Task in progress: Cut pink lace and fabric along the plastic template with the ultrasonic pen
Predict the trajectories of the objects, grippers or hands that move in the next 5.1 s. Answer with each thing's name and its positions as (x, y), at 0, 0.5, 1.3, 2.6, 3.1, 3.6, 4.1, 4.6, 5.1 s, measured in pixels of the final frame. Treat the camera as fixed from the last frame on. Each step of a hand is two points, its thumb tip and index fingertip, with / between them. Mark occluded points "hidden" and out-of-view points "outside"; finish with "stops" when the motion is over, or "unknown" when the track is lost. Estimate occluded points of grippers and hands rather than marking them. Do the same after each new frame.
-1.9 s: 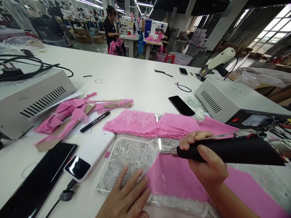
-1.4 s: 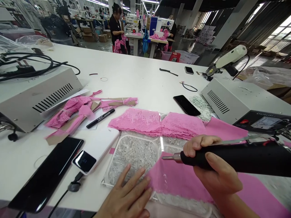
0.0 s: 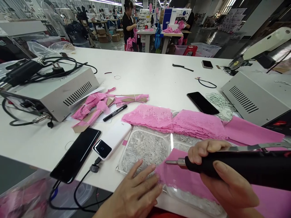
black ultrasonic pen with metal tip: (236, 166) (230, 170) (224, 173) outside outside outside outside hidden hidden
pink lace and fabric panel: (184, 177) (182, 177) (180, 179) (191, 172) (193, 169) (187, 162) stops
left hand: (151, 194)/(162, 187) (149, 195)/(160, 190) (148, 195)/(159, 191) (150, 182)/(162, 182) (225, 211)/(222, 205) outside/(240, 203) outside/(257, 197) (248, 193)/(257, 182) (250, 198)/(254, 181)
right hand: (217, 159)/(212, 153) (212, 164)/(209, 159) (206, 167)/(202, 162) outside outside unknown

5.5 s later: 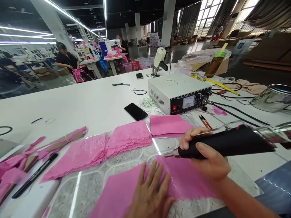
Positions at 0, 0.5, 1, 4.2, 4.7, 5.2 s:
black ultrasonic pen with metal tip: (223, 143) (206, 144) (205, 145) outside outside outside
right hand: (197, 142)/(195, 136) (185, 143)/(183, 139) (182, 145)/(181, 142) outside outside/(285, 160) (273, 158)/(265, 153)

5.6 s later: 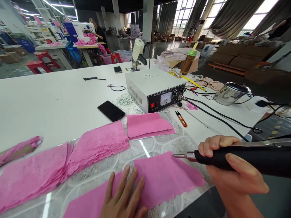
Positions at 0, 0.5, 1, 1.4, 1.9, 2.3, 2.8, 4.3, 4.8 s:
black ultrasonic pen with metal tip: (243, 159) (219, 152) (209, 154) (202, 153) (189, 167) (184, 167) (188, 178) (232, 152) (201, 169)
pink lace and fabric panel: (166, 177) (166, 177) (166, 177) (166, 177) (166, 177) (166, 177) (166, 177) (169, 183) outside
left hand: (141, 198)/(142, 180) (140, 199)/(143, 181) (145, 202)/(144, 183) (146, 208)/(144, 187) outside/(144, 217) outside outside (199, 177)/(201, 179) outside
right hand: (228, 153)/(223, 147) (198, 150)/(196, 145) (190, 153)/(188, 147) (180, 152)/(181, 149) (170, 172)/(167, 162) (162, 172)/(161, 163) (169, 183)/(167, 176) (228, 148)/(228, 137) (176, 207)/(173, 196)

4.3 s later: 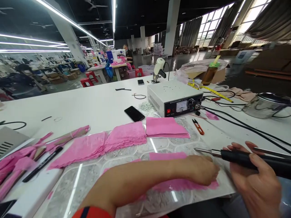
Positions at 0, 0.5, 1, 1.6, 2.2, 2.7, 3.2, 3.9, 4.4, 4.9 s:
black ultrasonic pen with metal tip: (255, 162) (185, 158) stops
pink lace and fabric panel: (132, 162) (132, 162) (132, 162) (132, 162) (127, 205) (114, 164) (89, 158) hidden hidden hidden
pink lace and fabric panel: (180, 179) (127, 178) (120, 186) (118, 184) (118, 190) (92, 160) (74, 154) (66, 153) stops
thin pink lace piece: hidden hidden hidden hidden hidden hidden hidden (120, 136) (118, 136) (129, 132)
left hand: (212, 179)/(213, 181) (102, 179)/(103, 180) (88, 199)/(91, 201) (81, 203)/(84, 210) outside/(86, 216) (65, 158)/(67, 162) (53, 166)/(57, 169) (112, 143)/(113, 139) (106, 140)/(109, 143) (106, 134)/(107, 137)
right hand: (245, 154)/(247, 144) (183, 192)/(181, 184) (144, 189)/(138, 192) (144, 186)/(139, 190) (147, 203)/(140, 200) (115, 146)/(123, 152) (101, 148)/(100, 151) (130, 137)/(131, 140) (122, 141)/(124, 137) (117, 140)/(116, 135)

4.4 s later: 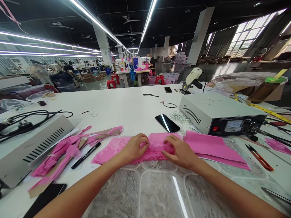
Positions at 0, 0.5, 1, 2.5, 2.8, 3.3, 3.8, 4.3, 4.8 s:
thin pink lace piece: (158, 143) (171, 141) (170, 141) (157, 142) (161, 144) (169, 190) (171, 196) stops
left hand: (146, 144)/(150, 148) (147, 138)/(149, 141) (153, 146)/(151, 140) (147, 139)/(146, 142) (144, 152)/(143, 157) (137, 211)/outside outside outside outside
right hand: (162, 150)/(163, 145) (154, 146)/(152, 140) (152, 144)/(153, 141) (168, 143)/(163, 140) (179, 145)/(174, 143) (208, 201)/(194, 198) outside outside outside

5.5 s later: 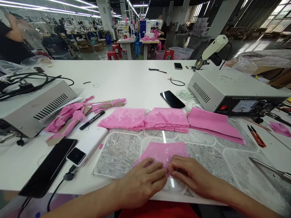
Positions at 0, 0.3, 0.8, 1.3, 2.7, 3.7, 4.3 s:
left hand: (162, 186)/(169, 180) (163, 186)/(169, 181) (134, 170)/(137, 172) (132, 175)/(136, 176) (134, 174)/(142, 174) (143, 135)/(148, 134) (140, 134)/(147, 132)
right hand: (171, 171)/(175, 178) (172, 169)/(181, 177) (164, 175)/(168, 184) (144, 172)/(143, 176) (162, 171)/(166, 179) (154, 121)/(153, 125) (156, 119)/(155, 123)

